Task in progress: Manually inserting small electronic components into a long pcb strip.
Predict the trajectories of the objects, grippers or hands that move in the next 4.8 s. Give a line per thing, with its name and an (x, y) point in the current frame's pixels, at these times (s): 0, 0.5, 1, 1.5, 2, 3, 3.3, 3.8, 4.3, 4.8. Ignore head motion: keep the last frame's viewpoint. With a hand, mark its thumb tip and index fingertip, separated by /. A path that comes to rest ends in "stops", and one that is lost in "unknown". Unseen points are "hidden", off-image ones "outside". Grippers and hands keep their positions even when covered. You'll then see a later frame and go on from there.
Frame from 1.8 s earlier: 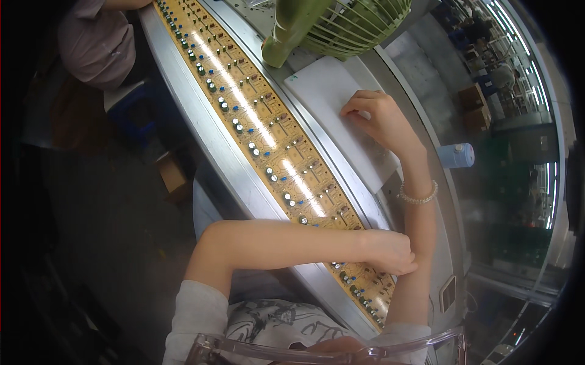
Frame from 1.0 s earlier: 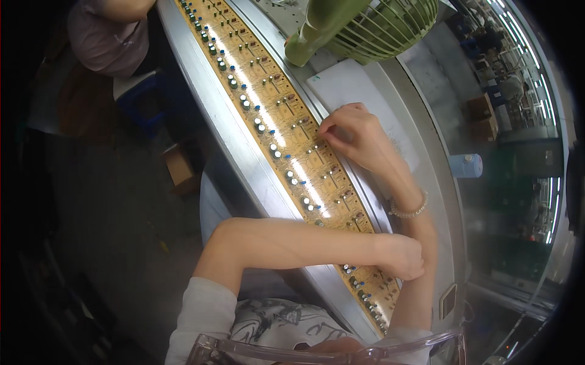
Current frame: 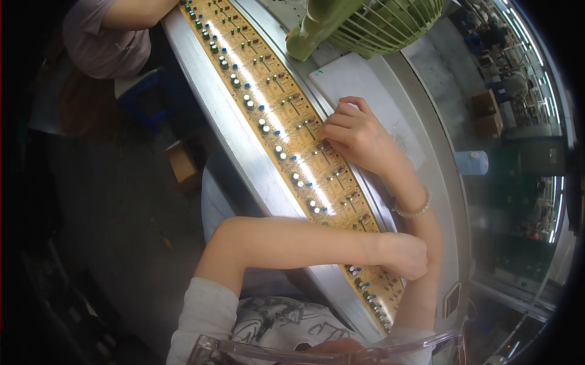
small electronic component: hidden hidden hidden hidden (378, 125) (352, 104) (318, 128) (317, 131) stops
right hand: (330, 141)/(327, 137) (331, 142)/(325, 139) (396, 117)/(395, 111) (387, 126)/(383, 121) (385, 128)/(384, 122) (361, 107)/(359, 104) (329, 133)/(327, 129) stops

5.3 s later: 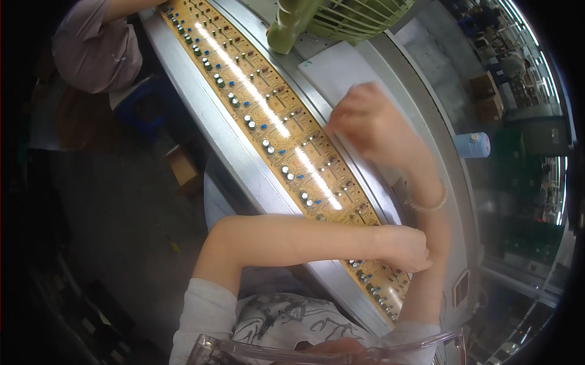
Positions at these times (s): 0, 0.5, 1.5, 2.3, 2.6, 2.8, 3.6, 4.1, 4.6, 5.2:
small electronic component: hidden (391, 107) (310, 127) (312, 138) hidden hidden hidden hidden hidden hidden
small electronic component: hidden hidden hidden hidden hidden hidden (382, 96) (357, 88) (355, 91) (320, 120)
left hand: (406, 256)/(410, 254) (410, 258)/(416, 252) (415, 253)/(418, 248) (413, 253)/(415, 249) (413, 254)/(417, 249) (411, 254)/(418, 247) (410, 252)/(417, 244) (408, 256)/(417, 243) (408, 253)/(415, 242) (418, 259)/(418, 255)
right hand: (343, 133)/(339, 129) (400, 108)/(396, 103) (318, 128)/(318, 125) (320, 139)/(318, 136) (352, 112)/(348, 109) (397, 98)/(393, 94) (389, 99)/(388, 93) (367, 92)/(362, 87) (364, 94)/(361, 92) (328, 124)/(326, 118)

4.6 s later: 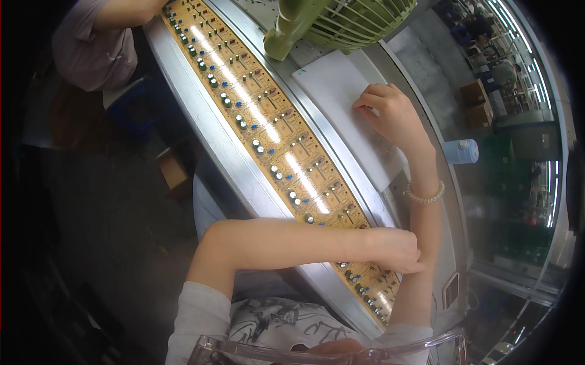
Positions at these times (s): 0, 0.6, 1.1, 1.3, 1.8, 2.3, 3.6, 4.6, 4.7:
small electronic component: (355, 108) (320, 138) (312, 117) (307, 120) (308, 123) (305, 125) hidden hidden hidden
small electronic component: hidden hidden hidden hidden hidden hidden (388, 150) (302, 106) (301, 106)
left hand: (402, 266)/(408, 256) (410, 272)/(410, 268) (417, 272)/(413, 269) (422, 276)/(418, 274) (423, 277)/(419, 276) (422, 278)/(418, 277) (403, 282)/(400, 278) (416, 282)/(413, 280) (416, 282)/(413, 280)
right hand: (363, 110)/(360, 108) (328, 142)/(325, 136) (319, 123)/(316, 114) (316, 120)/(313, 113) (316, 122)/(314, 116) (318, 127)/(311, 123) (395, 150)/(392, 144) (305, 106)/(308, 99) (305, 106)/(308, 99)

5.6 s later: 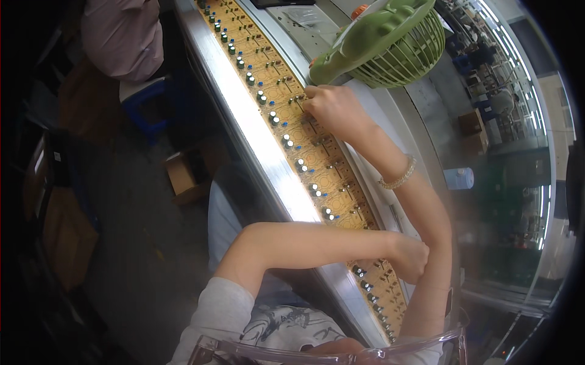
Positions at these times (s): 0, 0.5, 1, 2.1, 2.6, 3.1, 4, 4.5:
small electronic component: hidden hidden (390, 144) (376, 138) (388, 160) (381, 166) (302, 93) (305, 93)
left hand: (408, 270)/(407, 268) (395, 288)/(392, 282) (392, 288)/(388, 282) (394, 286)/(391, 281) (400, 292)/(399, 288) (410, 296)/(410, 291) (434, 274)/(449, 277) (431, 286)/(452, 281)
right hand: (315, 107)/(316, 108) (395, 147)/(395, 144) (394, 145)/(395, 140) (383, 142)/(380, 136) (394, 160)/(393, 156) (384, 165)/(385, 162) (313, 91)/(310, 92) (315, 89)/(313, 92)

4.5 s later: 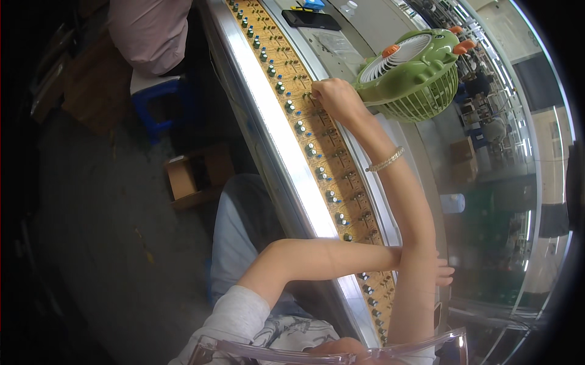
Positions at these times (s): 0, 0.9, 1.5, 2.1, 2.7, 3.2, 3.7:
left hand: (426, 284)/(446, 277) (421, 286)/(442, 280) (421, 304)/(414, 299) (398, 304)/(416, 315) (365, 307)/(372, 325) (324, 183)/(340, 159) (283, 151)/(275, 124)
right hand: (322, 93)/(320, 95) (321, 99)/(319, 102) (340, 163)/(323, 150) (413, 259)/(434, 246) (407, 251)/(427, 236) stops

